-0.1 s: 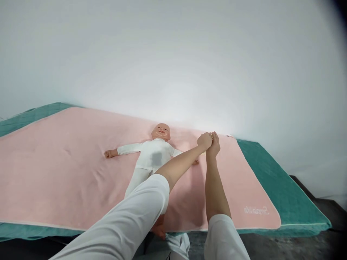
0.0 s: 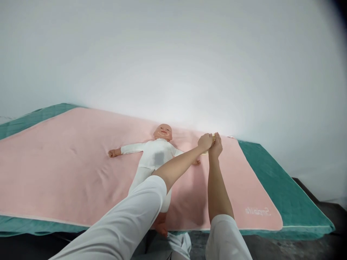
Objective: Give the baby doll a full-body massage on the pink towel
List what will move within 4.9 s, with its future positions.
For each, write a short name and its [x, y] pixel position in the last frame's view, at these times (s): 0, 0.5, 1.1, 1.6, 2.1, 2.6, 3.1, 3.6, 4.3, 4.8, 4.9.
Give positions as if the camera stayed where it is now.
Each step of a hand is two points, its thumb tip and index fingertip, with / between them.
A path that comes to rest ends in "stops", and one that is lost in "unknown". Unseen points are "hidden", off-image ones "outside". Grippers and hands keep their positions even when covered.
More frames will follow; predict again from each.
right hand: [213, 139]/[214, 133] [192, 149]/[192, 139] [166, 165]/[163, 149] [154, 161]/[160, 149] [147, 161]/[145, 146] [165, 150]/[159, 151] [157, 162]/[151, 159] [157, 158]/[159, 146] [167, 154]/[169, 147] stops

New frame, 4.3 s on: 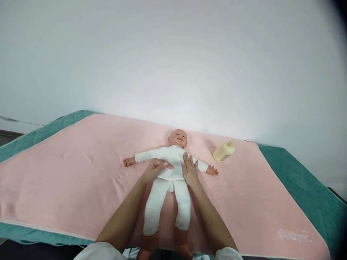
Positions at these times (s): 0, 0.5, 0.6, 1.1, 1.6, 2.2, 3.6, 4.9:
left hand: [168, 162]/[172, 170] [176, 175]/[183, 167] [177, 174]/[183, 164] [176, 166]/[179, 155] [164, 155]/[166, 148] [164, 155]/[165, 149] [163, 155]/[166, 149] [177, 173]/[181, 161]
right hand: [182, 162]/[183, 153] [183, 161]/[183, 153] [183, 161]/[183, 154] [183, 162]/[183, 154] [182, 161]/[183, 153] [179, 174]/[172, 166] [177, 165]/[180, 153] [182, 163]/[182, 153]

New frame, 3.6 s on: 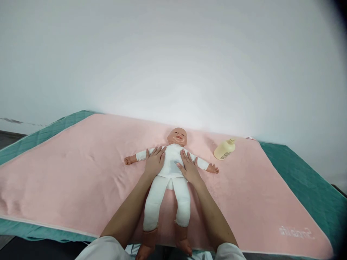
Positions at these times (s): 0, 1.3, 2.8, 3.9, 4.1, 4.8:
left hand: [163, 154]/[166, 147] [178, 171]/[181, 159] [165, 155]/[167, 147] [166, 155]/[168, 147] [166, 155]/[167, 148] [178, 174]/[183, 168]
right hand: [177, 163]/[181, 151] [182, 161]/[182, 151] [172, 179]/[165, 174] [177, 164]/[180, 152] [179, 163]/[183, 152] unknown

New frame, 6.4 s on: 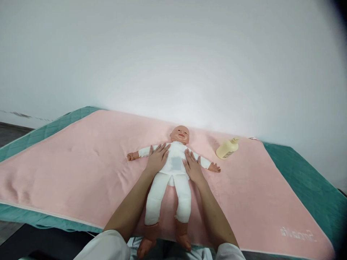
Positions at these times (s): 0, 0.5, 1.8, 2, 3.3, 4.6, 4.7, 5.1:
left hand: [167, 152]/[170, 145] [166, 151]/[169, 145] [166, 152]/[170, 146] [166, 152]/[170, 145] [166, 152]/[170, 146] [136, 156]/[141, 159] [137, 157]/[140, 159] [140, 147]/[140, 150]
right hand: [183, 159]/[185, 150] [181, 166]/[181, 152] [173, 166]/[171, 154] [175, 163]/[174, 151] [183, 159]/[189, 151] [209, 170]/[203, 167] [210, 169]/[203, 166] unknown

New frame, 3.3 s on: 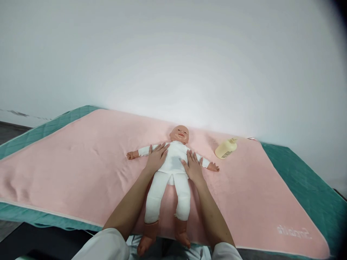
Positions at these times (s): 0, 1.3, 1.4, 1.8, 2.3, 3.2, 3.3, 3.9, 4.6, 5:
left hand: [166, 151]/[169, 145] [136, 155]/[141, 158] [136, 156]/[140, 158] [140, 146]/[139, 149] [155, 146]/[147, 139] [168, 158]/[175, 155] [168, 158]/[174, 155] [148, 145]/[141, 140] [144, 145]/[139, 144] [157, 149]/[149, 143]
right hand: [182, 159]/[188, 151] [208, 169]/[202, 166] [209, 168]/[202, 166] unknown

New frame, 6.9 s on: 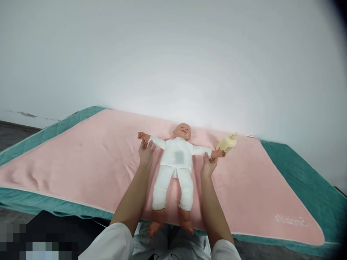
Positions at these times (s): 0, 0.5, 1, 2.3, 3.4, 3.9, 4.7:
left hand: [152, 141]/[148, 136] [153, 144]/[147, 142] [155, 143]/[148, 138] [169, 159]/[177, 150] [147, 143]/[147, 143] [149, 143]/[146, 144] [168, 149]/[163, 142]

